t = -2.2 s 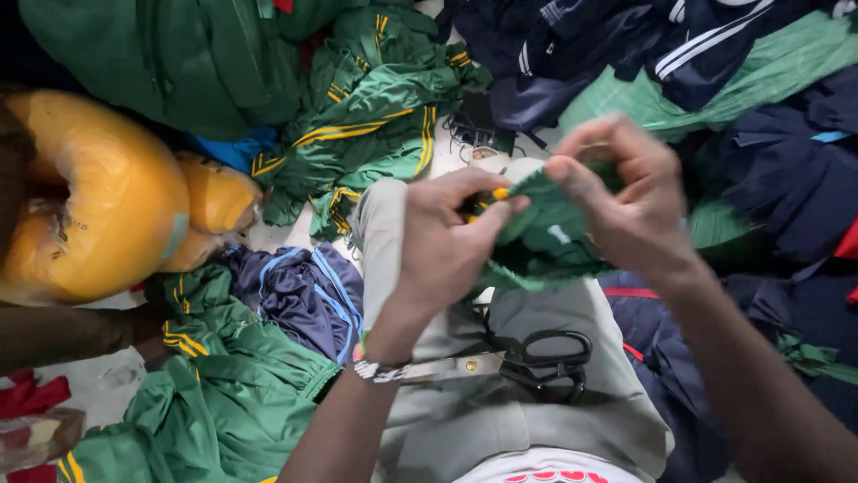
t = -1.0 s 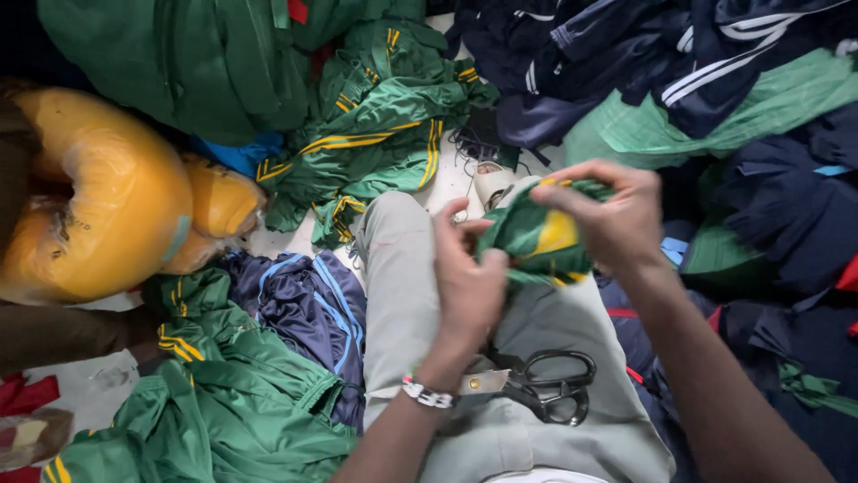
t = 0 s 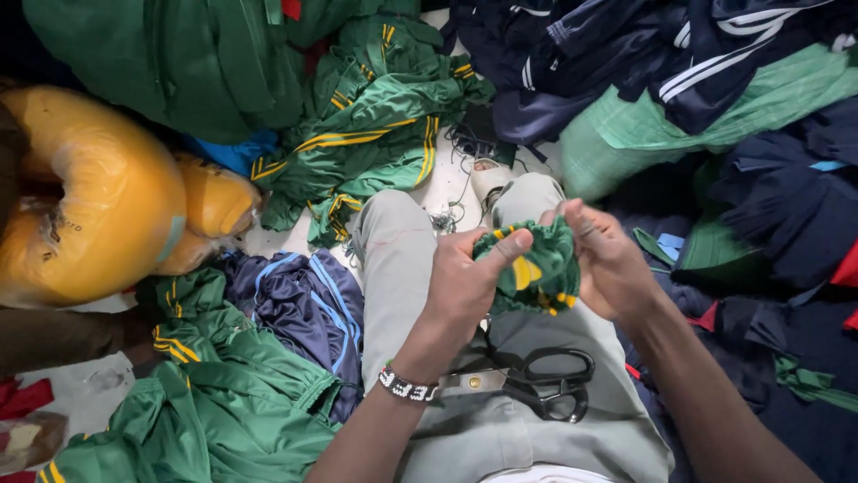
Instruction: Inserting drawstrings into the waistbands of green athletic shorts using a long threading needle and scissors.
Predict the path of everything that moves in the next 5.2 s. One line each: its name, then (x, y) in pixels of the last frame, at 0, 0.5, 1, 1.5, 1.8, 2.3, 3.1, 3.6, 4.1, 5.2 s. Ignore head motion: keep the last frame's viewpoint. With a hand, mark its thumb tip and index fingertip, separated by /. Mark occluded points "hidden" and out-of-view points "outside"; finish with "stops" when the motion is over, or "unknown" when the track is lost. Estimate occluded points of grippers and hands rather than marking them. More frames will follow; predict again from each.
green shorts with yellow stripes: (534, 266) (531, 236) (576, 221) (556, 240) (557, 257) (564, 274) (485, 242) (507, 289) (535, 245) (442, 236)
long metal threading needle: hidden hidden hidden hidden hidden hidden hidden hidden (594, 176) (721, 205)
green drawstring cord: hidden hidden hidden hidden hidden hidden (572, 215) (535, 251) hidden (542, 229)
left hand: (527, 233)/(508, 265) (518, 237)/(513, 259) (530, 227)/(524, 247) (470, 248)/(496, 222) (521, 244)/(521, 235) (528, 249)/(535, 251) (544, 195)/(528, 173) (509, 208)/(520, 235) (534, 218)/(526, 215) (381, 208)/(397, 202)
right hand: (578, 194)/(554, 231) (560, 222)/(555, 213) (559, 274)/(561, 170) (600, 179)/(598, 183) (592, 196)/(579, 198) (570, 231)/(569, 229) (539, 216)/(521, 211) (545, 195)/(522, 188) (596, 165)/(563, 182) (711, 204)/(717, 190)

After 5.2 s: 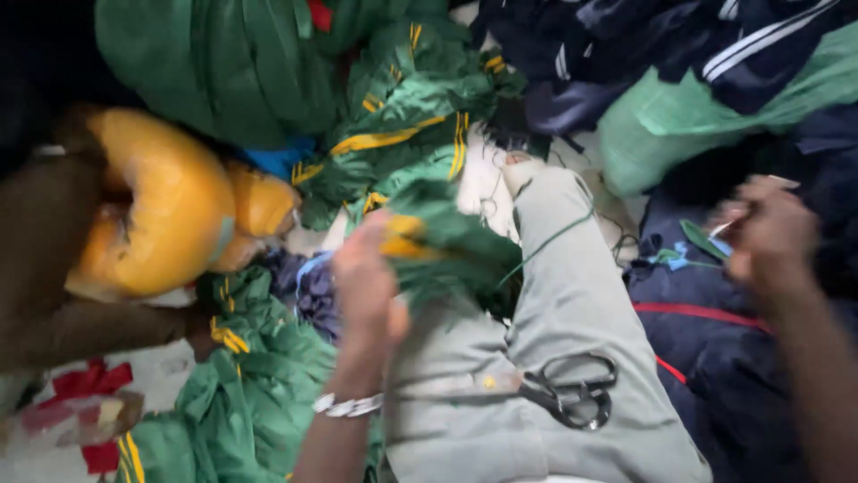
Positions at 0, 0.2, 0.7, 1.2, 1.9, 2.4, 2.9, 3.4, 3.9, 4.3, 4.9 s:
green shorts with yellow stripes: (449, 248) (492, 235) (515, 268) (507, 264) (488, 258) (548, 261) (601, 250) (541, 232) stops
black-handled scissors: (526, 385) (526, 385) (526, 385) (526, 385) (526, 385) (526, 385) (526, 385) (502, 395) (613, 358) (555, 351) (445, 329)
long metal threading needle: (751, 204) hidden hidden hidden (607, 257) hidden hidden hidden hidden hidden hidden
green drawstring cord: (556, 235) hidden hidden hidden hidden hidden (599, 280) (569, 263) (426, 296) (415, 312) (401, 383)
left hand: (377, 228)/(395, 220) (539, 270)/(526, 256) (455, 264)/(454, 247) (480, 269)/(461, 245) (344, 198)/(348, 202) (455, 157)/(476, 187) (551, 167)/(585, 199) (523, 244)/(526, 265) (378, 333)/(392, 347) (357, 343)/(372, 354) (358, 342)/(372, 359)
right hand: (739, 203)/(745, 187) (546, 210)/(555, 214) (526, 240)/(544, 215) (506, 267)/(500, 218) (588, 325)/(577, 284) (745, 299)/(733, 258) (604, 389)/(616, 381) (563, 435)/(550, 419) outside/(663, 394) (599, 381)/(590, 395) (448, 347)/(463, 334)

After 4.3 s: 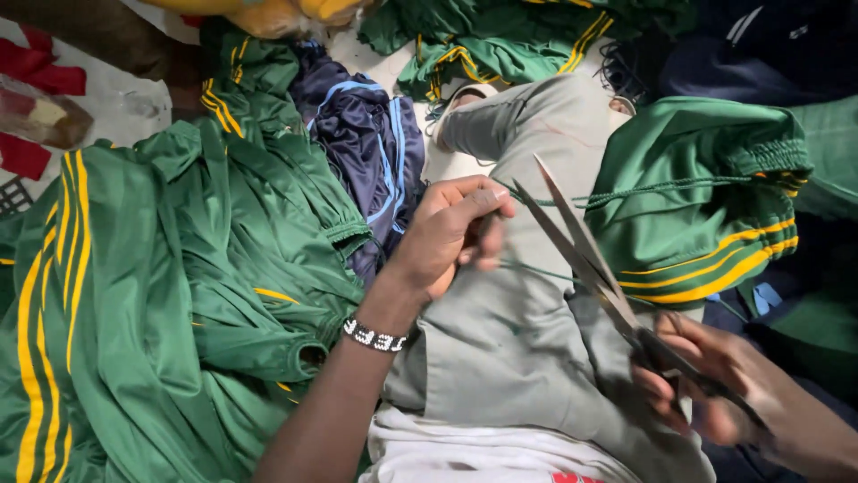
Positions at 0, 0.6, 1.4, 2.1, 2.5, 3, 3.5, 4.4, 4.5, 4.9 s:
green shorts with yellow stripes: (697, 201) (697, 201) (697, 201) (693, 236) (664, 180) (303, 321) (40, 424) (314, 224) (314, 224) hidden
black-handled scissors: (627, 315) (544, 238) (543, 340) stops
long metal threading needle: hidden hidden hidden hidden hidden hidden hidden outside outside (810, 242)
green drawstring cord: (603, 196) (517, 262) (626, 173) hidden hidden hidden hidden outside outside outside
left hand: (500, 197)/(508, 216) (489, 197)/(492, 222) (693, 235)/(690, 250) (753, 226)/(769, 165) (702, 69)/(698, 34) unknown
right hand: (688, 363)/(658, 370) (578, 254)/(598, 250) (669, 354)/(676, 332) outside unknown

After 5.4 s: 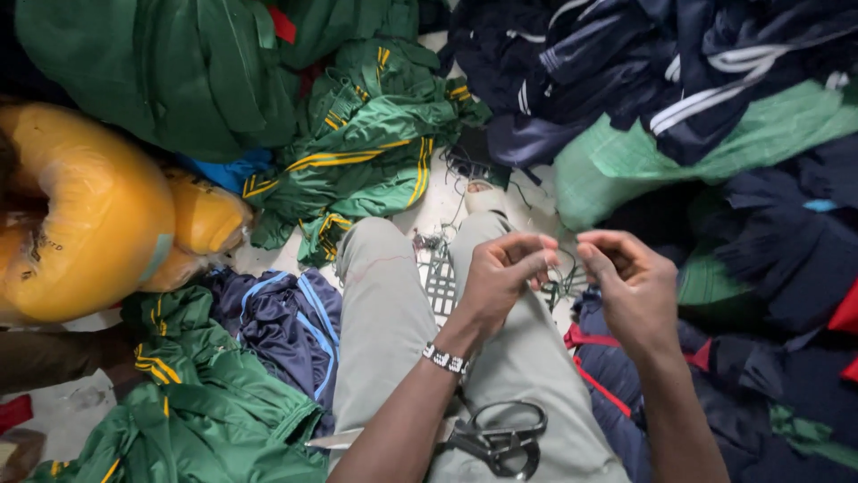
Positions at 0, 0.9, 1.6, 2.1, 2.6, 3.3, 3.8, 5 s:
green shorts with yellow stripes: (359, 174) (359, 174) (359, 174) (359, 174) (359, 174) (359, 174) (359, 174) (341, 194)
long metal threading needle: (556, 255) (557, 289) (548, 306) (542, 309) (547, 308) (550, 263) hidden (552, 258)
green drawstring cord: (574, 244) (563, 259) (558, 258) (555, 262) (562, 261) (567, 276) (611, 246) (522, 247)
left hand: (555, 256)/(553, 246) (559, 267)/(567, 285) (549, 268)/(565, 284) (546, 272)/(561, 289) (559, 277)/(562, 304) (562, 274)/(557, 250) (524, 266)/(533, 250) (360, 257)/(359, 249)
right hand: (582, 252)/(583, 238) (565, 262)/(560, 256) (563, 259)/(555, 262) (562, 260)/(556, 266) (561, 262)/(553, 256) (556, 259)/(556, 270) (725, 233)/(726, 241) (572, 247)/(575, 282)

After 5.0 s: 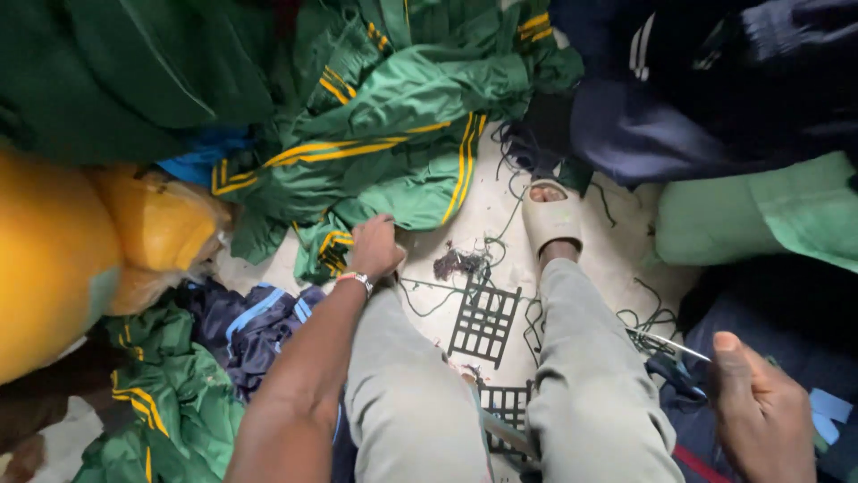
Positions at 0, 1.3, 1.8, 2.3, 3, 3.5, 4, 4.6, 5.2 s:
green shorts with yellow stripes: (375, 181) (458, 323) (568, 378) outside outside outside outside outside outside
long metal threading needle: (681, 347) outside outside outside outside outside outside outside outside
left hand: (392, 249)/(391, 237) (482, 375)/(467, 315) (543, 482)/(630, 434) unknown
right hand: (725, 347)/(714, 395) outside outside outside outside outside outside outside outside

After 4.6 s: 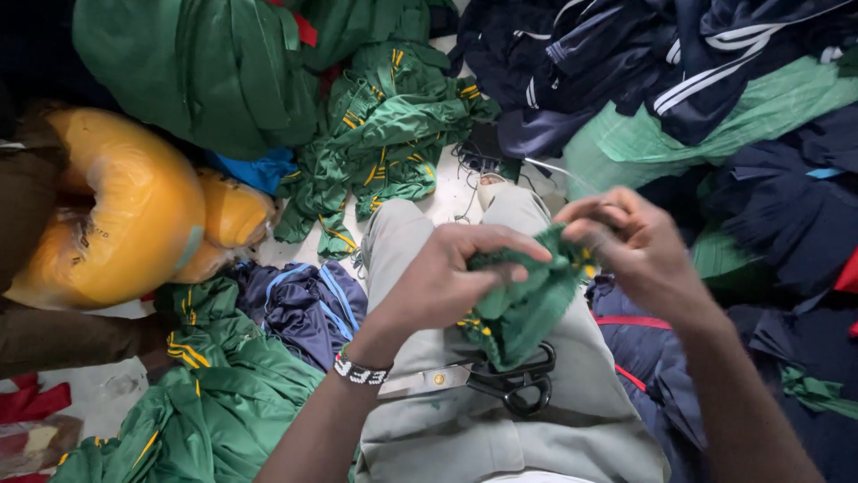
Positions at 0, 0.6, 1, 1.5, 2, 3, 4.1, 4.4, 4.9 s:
green shorts with yellow stripes: (526, 295) (519, 289) (516, 301) (507, 303) (508, 305) (515, 291) (521, 285) stops
long metal threading needle: (556, 172) (539, 248) (517, 266) (522, 256) (528, 262) hidden hidden hidden hidden
left hand: (519, 278)/(543, 259) (504, 292)/(537, 237) (511, 297)/(541, 250) (495, 298)/(523, 243) (497, 306)/(526, 250) (489, 272)/(487, 259) (508, 255)/(508, 256) (507, 254)/(503, 257) (473, 264)/(498, 239)
right hand: (571, 229)/(599, 232) (581, 248)/(629, 287) (552, 264)/(586, 297) (563, 249)/(566, 249) (572, 269)/(576, 258) (528, 257)/(527, 258) (530, 256)/(530, 233) (528, 243)/(534, 245) (526, 247)/(532, 239)

